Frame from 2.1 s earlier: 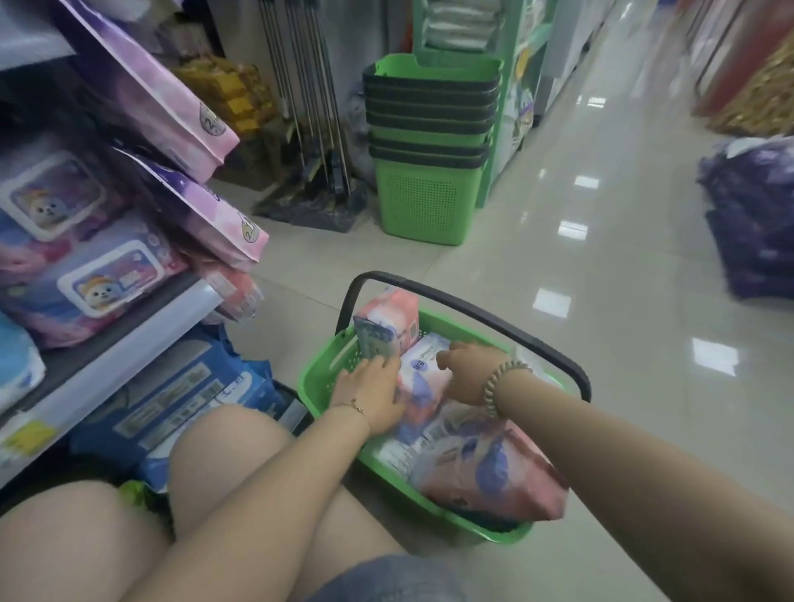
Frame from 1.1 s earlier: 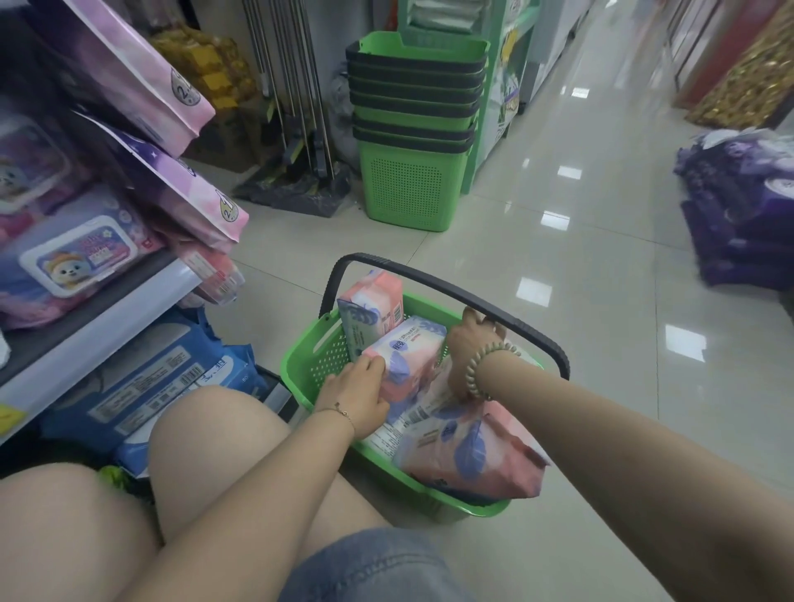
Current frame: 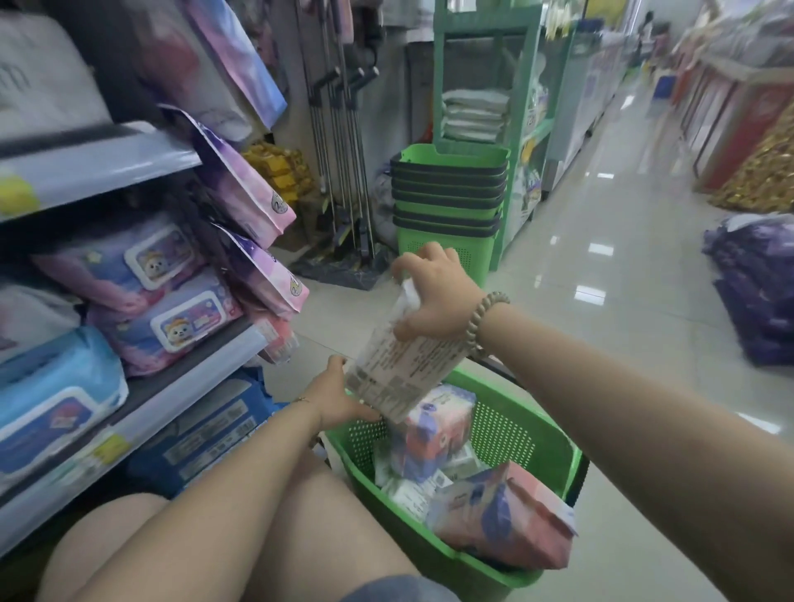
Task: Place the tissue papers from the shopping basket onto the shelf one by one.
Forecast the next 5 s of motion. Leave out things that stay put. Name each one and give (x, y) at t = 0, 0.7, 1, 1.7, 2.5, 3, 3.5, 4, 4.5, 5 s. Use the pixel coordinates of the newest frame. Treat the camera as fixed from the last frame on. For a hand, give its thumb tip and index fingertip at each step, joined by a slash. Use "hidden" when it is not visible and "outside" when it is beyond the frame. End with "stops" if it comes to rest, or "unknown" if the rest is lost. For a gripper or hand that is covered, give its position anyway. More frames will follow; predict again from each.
white tissue pack with green leaf print: (407, 360) (296, 287) (225, 243) outside outside outside outside outside outside hidden
pink and blue tissue pack: (434, 428) (434, 428) (434, 428) (434, 428) (434, 428) (434, 428) (434, 428) (434, 428) (434, 428) (427, 412)
left hand: (378, 416)/(347, 364) (271, 331)/(223, 297) (209, 299)/(138, 252) outside outside outside (66, 230)/(48, 215) (277, 324)/(274, 304) (376, 395)/(376, 370) (391, 458)/(386, 448)
right hand: (392, 328)/(393, 272) (354, 315)/(351, 221) (310, 293)/(316, 173) (131, 170)/(92, 24) outside/(5, 66) (64, 187)/(47, 112) (168, 209)/(160, 180) (338, 294)/(333, 271) (405, 376)/(403, 357) (410, 469)/(412, 463)

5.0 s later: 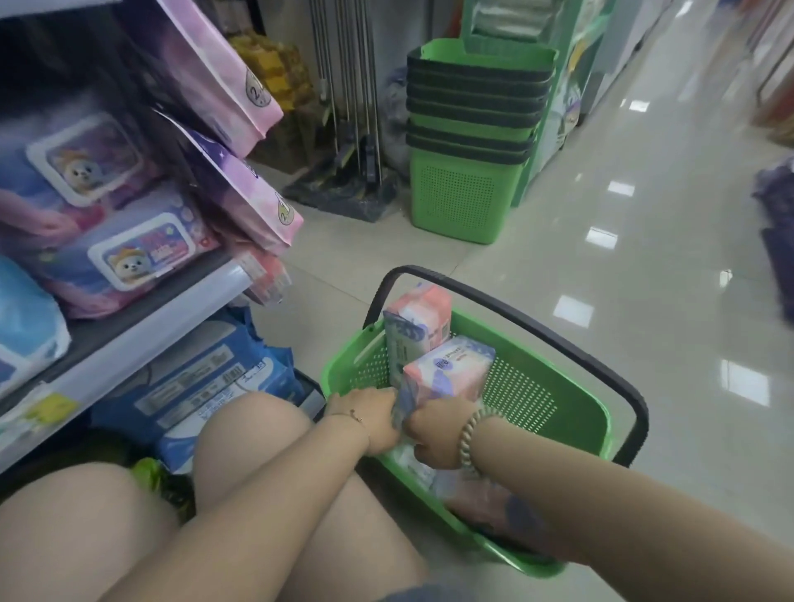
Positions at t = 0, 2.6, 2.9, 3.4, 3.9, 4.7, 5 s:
white tissue pack with green leaf print: (416, 465) (416, 465) (416, 465) (438, 470) (458, 465) (453, 423) (429, 372)
pink and blue tissue pack: (490, 509) (505, 350) (507, 365) (512, 379) stops
pink and blue tissue pack: (444, 379) (532, 457) stops
left hand: (397, 425)/(392, 411) (397, 392)/(389, 378) (398, 395)/(390, 382) (400, 390)/(393, 373) (395, 391)/(386, 374) (409, 413)/(394, 353) (399, 422)/(364, 323)
right hand: (419, 438)/(421, 429) (476, 363)/(472, 355) (463, 383)/(453, 351) (448, 467)/(389, 426) (484, 473)/(421, 420) (469, 404)/(420, 310) (458, 361)/(418, 256)

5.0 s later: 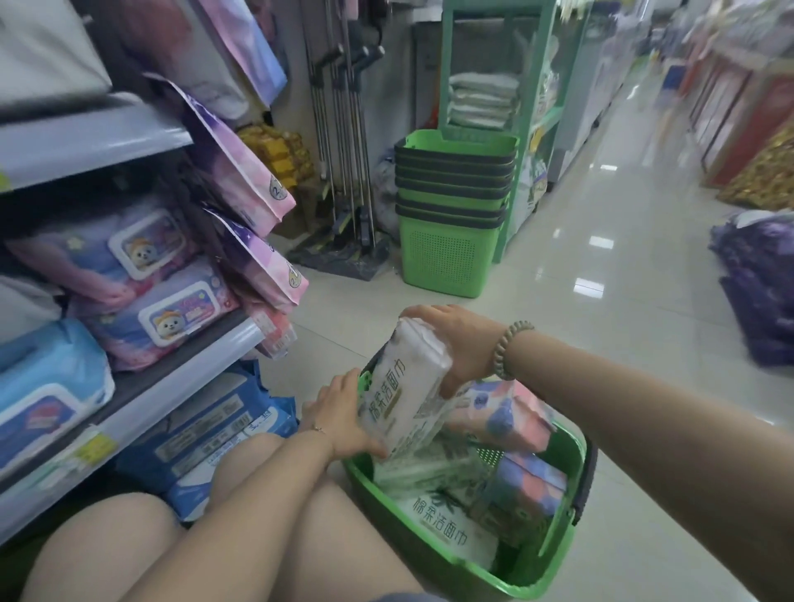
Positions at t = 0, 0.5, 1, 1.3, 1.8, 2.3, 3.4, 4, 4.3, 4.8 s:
white tissue pack with green leaf print: (406, 387) (354, 335) (233, 259) (141, 209) outside outside outside outside outside outside
left hand: (393, 454)/(361, 368) (334, 411)/(302, 328) (224, 346)/(170, 241) (121, 331)/(44, 180) outside outside outside outside outside outside/(1, 82)
right hand: (440, 395)/(405, 310) (401, 354)/(371, 243) (332, 275)/(282, 174) (293, 247)/(208, 177) (183, 144)/(25, 44) outside outside outside outside (162, 114)/(130, 81)

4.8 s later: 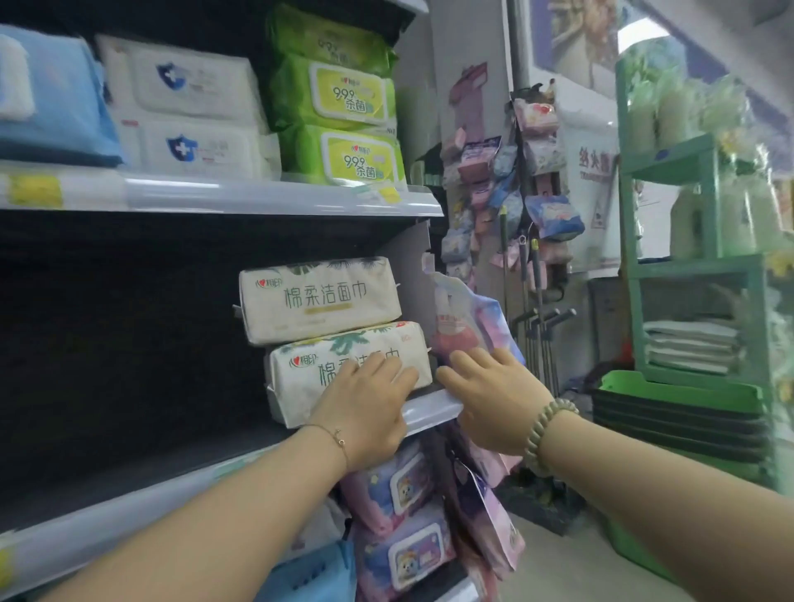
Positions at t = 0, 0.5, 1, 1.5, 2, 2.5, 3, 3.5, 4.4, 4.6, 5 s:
left hand: (395, 416)/(400, 391) (499, 500)/(516, 458) (614, 597)/(626, 557) outside outside outside outside outside outside outside outside
right hand: (472, 406)/(456, 385) (558, 497)/(556, 467) outside/(653, 583) outside outside outside outside outside outside outside outside

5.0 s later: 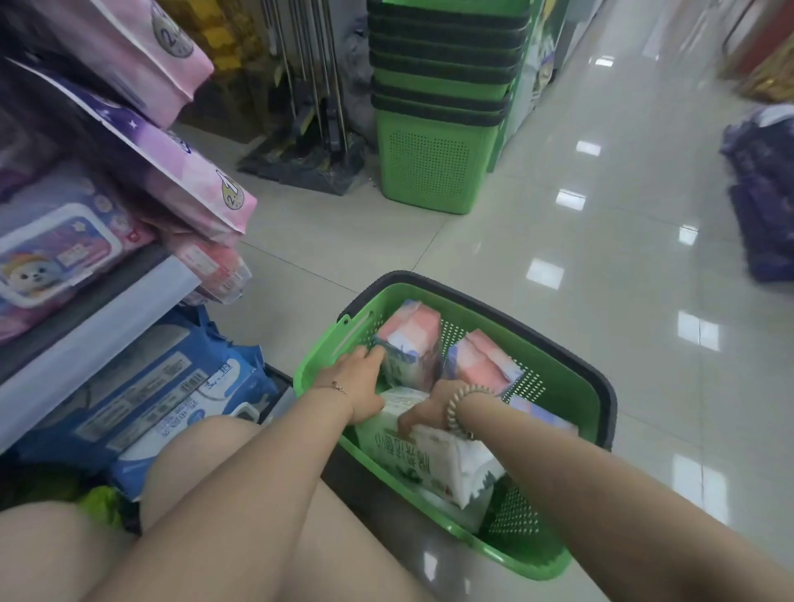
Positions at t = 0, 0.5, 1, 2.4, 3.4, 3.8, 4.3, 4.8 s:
white tissue pack with green leaf print: (428, 447) (427, 393) (388, 330) outside hidden hidden hidden hidden
left hand: (376, 394)/(381, 355) (354, 332)/(334, 329) (398, 279)/(318, 264) unknown
right hand: (397, 431)/(433, 393) (392, 358)/(417, 348) (352, 328)/(423, 297) unknown

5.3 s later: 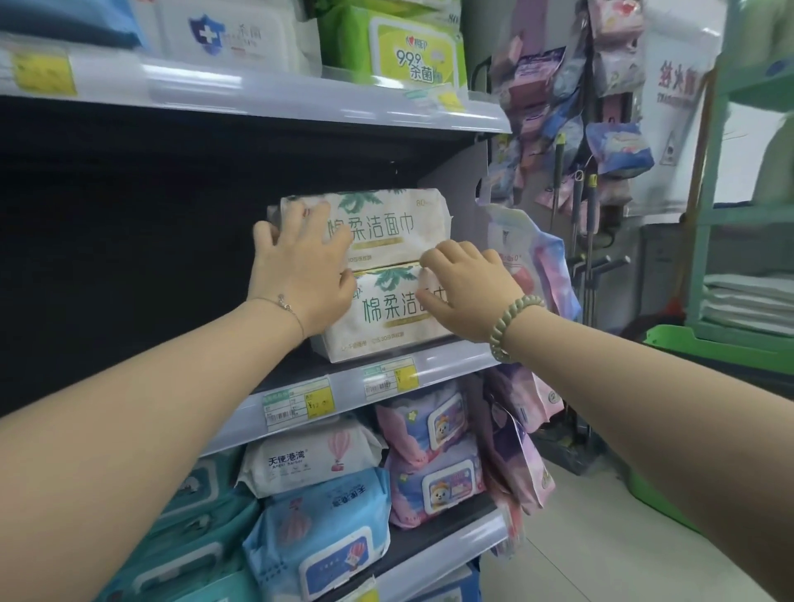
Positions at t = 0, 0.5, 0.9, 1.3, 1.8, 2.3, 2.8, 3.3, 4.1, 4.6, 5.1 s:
left hand: (347, 264)/(337, 243) (433, 371)/(430, 345) (530, 483)/(534, 442) (617, 599)/(619, 560) outside outside outside outside outside outside outside
right hand: (418, 284)/(425, 265) (491, 362)/(495, 342) (587, 464)/(585, 439) (668, 583)/(663, 553) outside outside outside outside outside outside outside

